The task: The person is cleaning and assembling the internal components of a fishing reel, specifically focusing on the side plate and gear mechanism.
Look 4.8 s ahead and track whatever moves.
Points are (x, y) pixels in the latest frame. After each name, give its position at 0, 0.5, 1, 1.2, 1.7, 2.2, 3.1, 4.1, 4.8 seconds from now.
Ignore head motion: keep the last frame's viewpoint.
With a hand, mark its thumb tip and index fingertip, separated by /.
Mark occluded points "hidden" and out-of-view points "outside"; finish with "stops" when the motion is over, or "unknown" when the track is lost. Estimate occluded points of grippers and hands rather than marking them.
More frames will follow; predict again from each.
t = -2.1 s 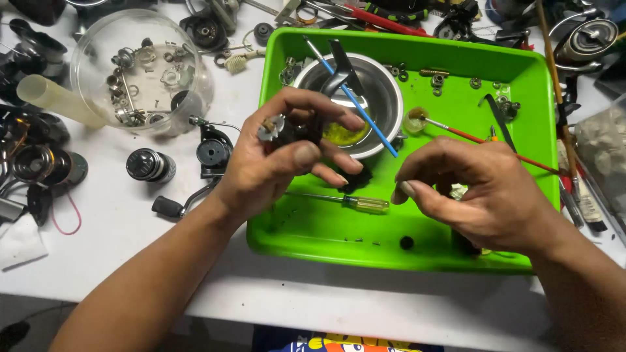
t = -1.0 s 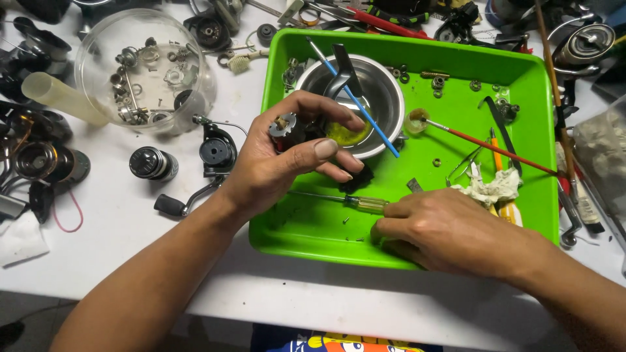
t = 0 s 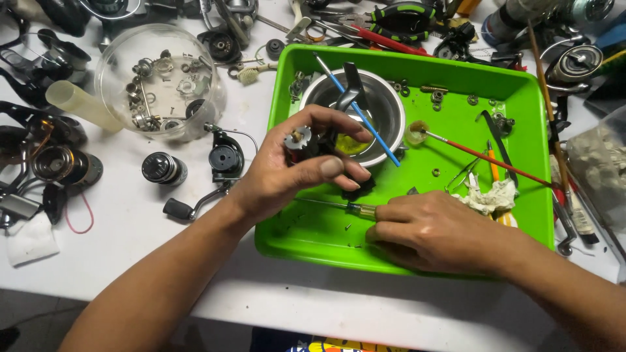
black fishing reel body with silver gear: (313, 139) (341, 169) (341, 171) (342, 171) (343, 172) (343, 173) (284, 127) (265, 101) (275, 109)
tiny metal screw: hidden (360, 179) (344, 172) (344, 172) hidden hidden hidden hidden hidden
left hand: (339, 165)/(356, 129) (378, 201)/(373, 164) (368, 193)/(371, 165) (368, 194)/(367, 165) (367, 196)/(368, 170) (371, 202)/(375, 165) (317, 153)/(334, 122) (304, 129)/(308, 102) (320, 129)/(318, 111)
right hand: (373, 242)/(378, 238) (369, 184)/(365, 173) (350, 172)/(355, 164) (351, 170)/(356, 163) (354, 166)/(356, 153) (352, 185)/(352, 166) (420, 124)/(424, 115) (323, 130)/(291, 106) (344, 130)/(361, 119)

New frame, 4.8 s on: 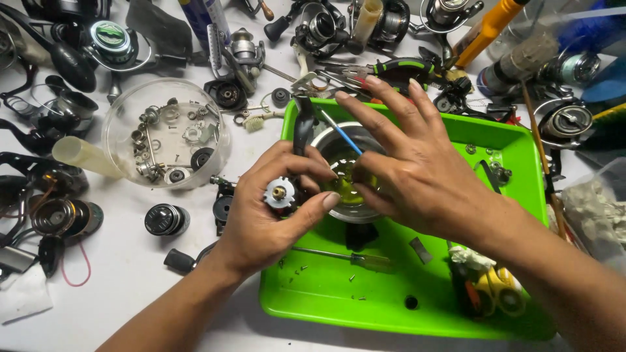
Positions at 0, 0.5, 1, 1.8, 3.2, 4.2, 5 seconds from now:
black fishing reel body with silver gear: (289, 176) (331, 208) (318, 193) (340, 210) (358, 243) (357, 242) (361, 249)
crumpled white tissue: (471, 257) hidden hidden (495, 249) (422, 280) (405, 278) (409, 270)
left hand: (333, 196)/(331, 179) (368, 225)/(368, 216) (350, 205)/(350, 201) (374, 230)/(372, 228) (393, 277)/(393, 269) (390, 267)/(389, 262) (396, 273)/(399, 253)
right hand: (352, 186)/(370, 178) (374, 212)/(385, 218) (360, 211)/(381, 191) (502, 263)/(506, 245) (425, 260)/(419, 259) (406, 270)/(404, 263) (419, 262)/(418, 254)

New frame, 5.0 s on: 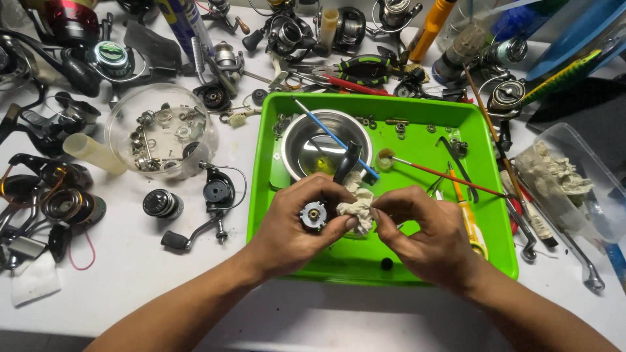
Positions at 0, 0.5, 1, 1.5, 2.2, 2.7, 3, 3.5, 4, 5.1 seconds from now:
black fishing reel body with silver gear: (323, 202) (324, 206) (320, 204) (319, 203) (319, 202) (341, 220) (345, 220) stops
left hand: (354, 220)/(355, 202) (345, 222)/(342, 220) (345, 225)/(343, 218) (348, 222)/(345, 215) (351, 221)/(349, 210) (350, 228)/(352, 217) (343, 228)/(347, 221) (337, 230)/(342, 225) (336, 231)/(343, 227) (347, 238)/(347, 231)
right hand: (375, 213)/(373, 205) (360, 227)/(358, 219) (364, 224)/(366, 207) (361, 226)/(370, 209) (365, 222)/(367, 214) (368, 235)/(373, 228) (359, 237)/(360, 229) (358, 236)/(359, 232) (361, 235)/(360, 231) (366, 237)/(353, 223)

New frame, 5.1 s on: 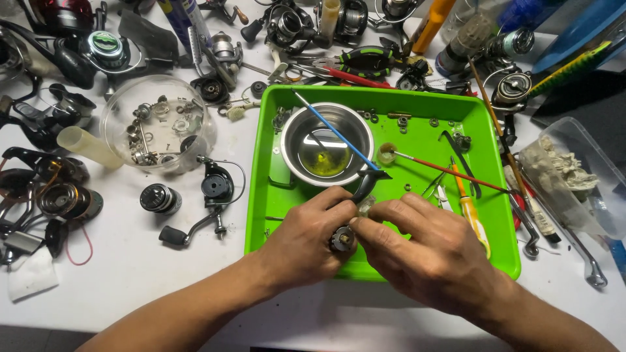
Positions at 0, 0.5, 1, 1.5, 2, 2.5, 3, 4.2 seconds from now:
black fishing reel body with silver gear: (349, 220) (349, 222) (349, 222) (350, 220) (347, 221) (333, 209) (335, 206) (297, 170)
crumpled white tissue: (365, 206) (364, 208) (365, 208) (364, 208) (369, 228) (366, 222) (373, 214) (399, 187)
left hand: (348, 233)/(349, 227) (347, 236)/(349, 228) (347, 237)/(350, 229) (346, 238)/(350, 228) (361, 236)/(354, 232) (357, 224)/(356, 219) (362, 234)/(352, 189) (331, 188)/(319, 183)
right hand: (368, 233)/(355, 219) (364, 231)/(360, 225) (365, 233)/(359, 224) (362, 232)/(358, 224) (370, 230)/(360, 218) (370, 239)/(378, 198) (380, 223)/(393, 217) (428, 194)/(445, 194)

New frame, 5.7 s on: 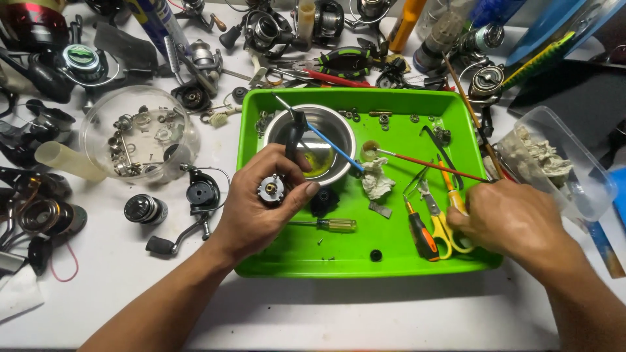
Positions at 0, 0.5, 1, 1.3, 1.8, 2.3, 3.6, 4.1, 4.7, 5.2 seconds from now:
black fishing reel body with silver gear: (279, 174) (284, 177) (291, 179) (292, 181) (309, 196) (320, 208) stops
yellow and white screwdriver with orange shaft: (457, 200) (490, 207) (413, 173) (411, 173) (468, 180) (426, 209) (421, 213) (419, 213) stops
left hand: (314, 187)/(301, 188) (320, 194)/(307, 189) (324, 198)/(312, 193) (325, 200)/(313, 196) (340, 223)/(325, 203) (346, 228)/(332, 209) (344, 227)/(331, 216) stops
right hand: (452, 211)/(489, 226) (496, 224)/(520, 221) (411, 181)/(425, 166) (401, 178)/(421, 166) (472, 179)/(486, 161) (442, 219)/(460, 188) (430, 226)/(444, 198) (426, 224)/(440, 203) (444, 238)/(450, 201) (460, 241)/(463, 194)

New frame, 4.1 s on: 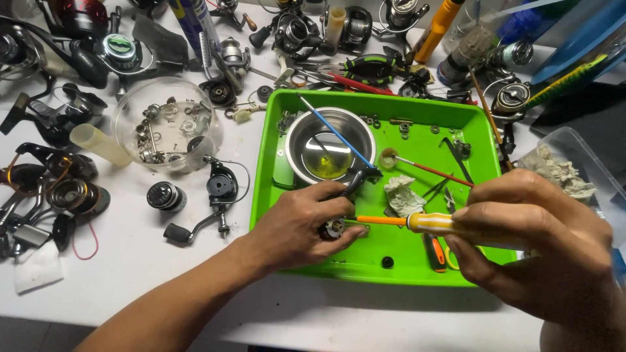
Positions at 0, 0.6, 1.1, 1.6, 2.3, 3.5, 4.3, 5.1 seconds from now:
black fishing reel body with silver gear: (339, 213) (339, 214) (339, 213) (338, 210) (295, 173) (321, 199) (328, 210) (334, 211)
yellow and white screwdriver with orange shaft: (440, 224) (437, 228) (435, 227) (434, 229) (461, 206) (464, 206) (467, 207) (475, 231)
tiny metal screw: (343, 262) (343, 262) (343, 262) (343, 262) (343, 262) hidden (355, 220) (344, 223)
left hand: (361, 233)/(348, 220) (360, 233)/(345, 219) (359, 230)/(345, 218) (357, 226)/(346, 214) (326, 182)/(321, 175) (348, 222)/(343, 208) (350, 226)/(354, 220) (358, 231)/(350, 209)
right hand: (447, 235)/(464, 215) (464, 251)/(473, 214) (479, 255)/(487, 208) (465, 257)/(480, 219) (491, 205)/(485, 183) (503, 201)/(486, 178) (511, 211)/(500, 181) (520, 255)/(514, 214)

